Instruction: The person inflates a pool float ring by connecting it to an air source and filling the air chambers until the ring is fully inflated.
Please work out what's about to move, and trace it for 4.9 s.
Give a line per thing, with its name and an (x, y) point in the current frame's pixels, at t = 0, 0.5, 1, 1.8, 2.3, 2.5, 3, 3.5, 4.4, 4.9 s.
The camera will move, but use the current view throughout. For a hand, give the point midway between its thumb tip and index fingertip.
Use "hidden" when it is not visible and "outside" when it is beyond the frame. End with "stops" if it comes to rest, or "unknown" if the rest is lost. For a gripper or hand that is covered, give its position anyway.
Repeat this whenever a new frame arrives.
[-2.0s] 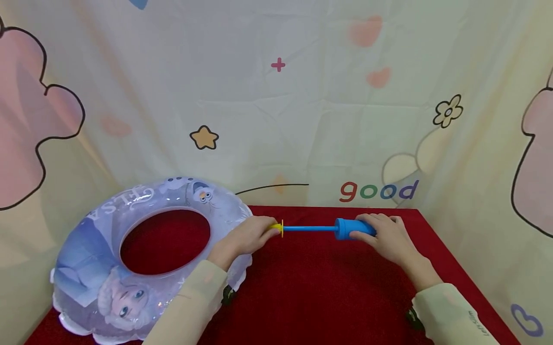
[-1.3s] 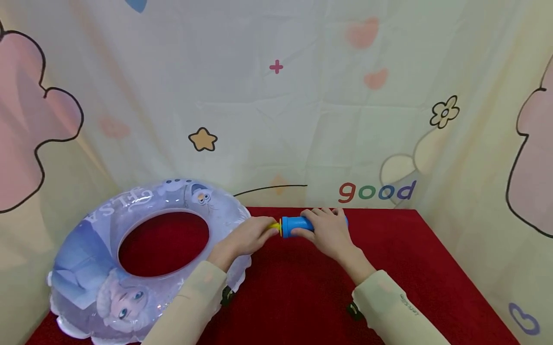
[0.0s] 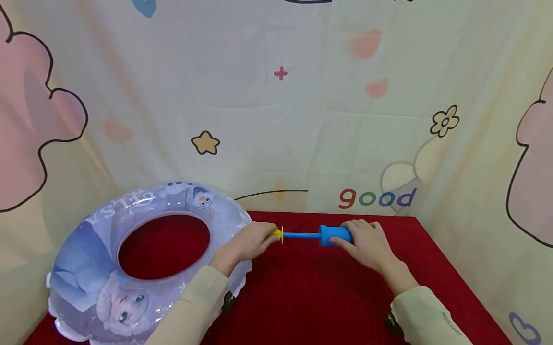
blue hand pump with yellow nozzle: (327, 236) (296, 234) (333, 236) (310, 234) (303, 234) (322, 235) (340, 234) (300, 233) (345, 237) (322, 233)
right hand: (335, 231) (304, 231) (342, 232) (317, 230) (312, 233) (331, 232) (348, 230) (309, 230) (353, 232) (330, 229)

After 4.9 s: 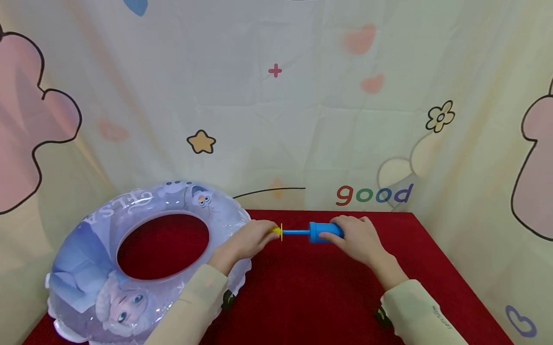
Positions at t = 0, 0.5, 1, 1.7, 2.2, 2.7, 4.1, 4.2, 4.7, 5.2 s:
blue hand pump with yellow nozzle: (317, 232) (299, 233) (336, 236) (319, 230) (298, 231) (343, 233) (328, 234) (334, 234) (320, 230) (296, 230)
right hand: (326, 228) (307, 230) (344, 232) (327, 226) (306, 227) (350, 230) (336, 231) (342, 231) (325, 226) (300, 227)

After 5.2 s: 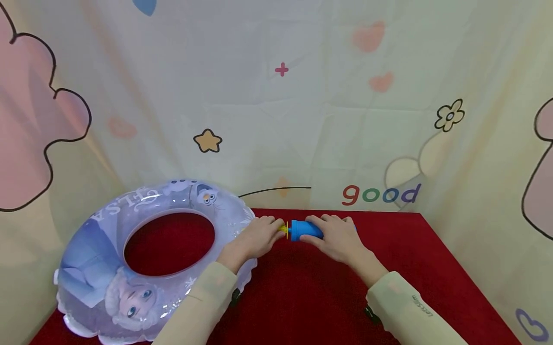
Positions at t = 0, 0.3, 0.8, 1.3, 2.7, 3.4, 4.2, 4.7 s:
blue hand pump with yellow nozzle: (301, 230) (321, 232) (347, 233) (309, 230) (331, 231) (317, 230) (330, 231) (300, 233)
right hand: (305, 226) (327, 227) (352, 227) (314, 225) (334, 225) (323, 225) (335, 226) (305, 228)

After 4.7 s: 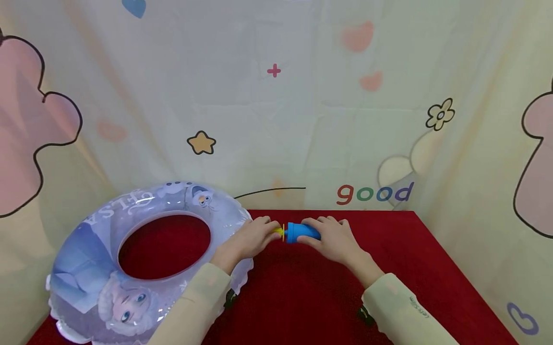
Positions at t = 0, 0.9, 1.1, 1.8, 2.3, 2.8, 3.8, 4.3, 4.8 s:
blue hand pump with yellow nozzle: (297, 232) (335, 228) (315, 229) (318, 230) (340, 231) (297, 229) (342, 229) (302, 227) (306, 228)
right hand: (302, 227) (339, 223) (320, 224) (326, 226) (345, 226) (302, 224) (349, 224) (308, 222) (314, 223)

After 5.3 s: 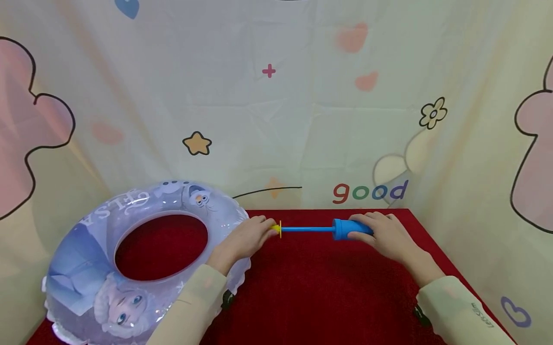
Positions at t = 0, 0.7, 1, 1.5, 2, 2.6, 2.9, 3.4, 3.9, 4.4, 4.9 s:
blue hand pump with yellow nozzle: (340, 229) (296, 228) (291, 229) (321, 229) (337, 229) (289, 227) (290, 229) (290, 235) (289, 234) (293, 235) (296, 235)
lavender Elsa inflatable swim ring: (147, 285) (149, 285) (147, 284) (147, 284) (146, 284) (145, 285) (147, 284) (151, 284) (153, 284) (157, 282) (160, 282)
left hand: (280, 231) (280, 227) (279, 227) (278, 228) (277, 229) (279, 227) (280, 228) (263, 231) (243, 228) (248, 232) (251, 233)
right hand: (347, 224) (301, 221) (297, 223) (329, 222) (345, 222) (295, 221) (287, 226) (280, 231) (281, 231) (284, 232) (288, 231)

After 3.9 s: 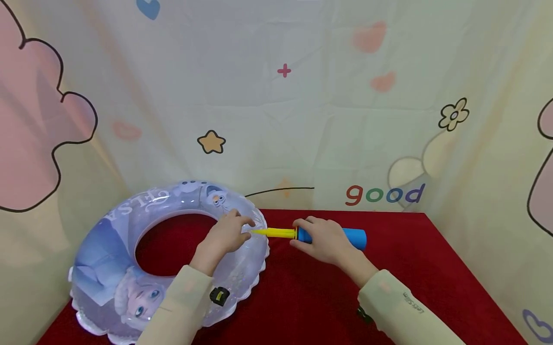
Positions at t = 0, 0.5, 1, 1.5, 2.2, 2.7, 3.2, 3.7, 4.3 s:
blue hand pump with yellow nozzle: (306, 235) (309, 236) (313, 236) (316, 237) (361, 265) (365, 274) (363, 269) stops
right hand: (295, 231) (299, 232) (302, 232) (304, 232) (343, 242) (352, 249) (282, 241) (266, 233) (261, 228)

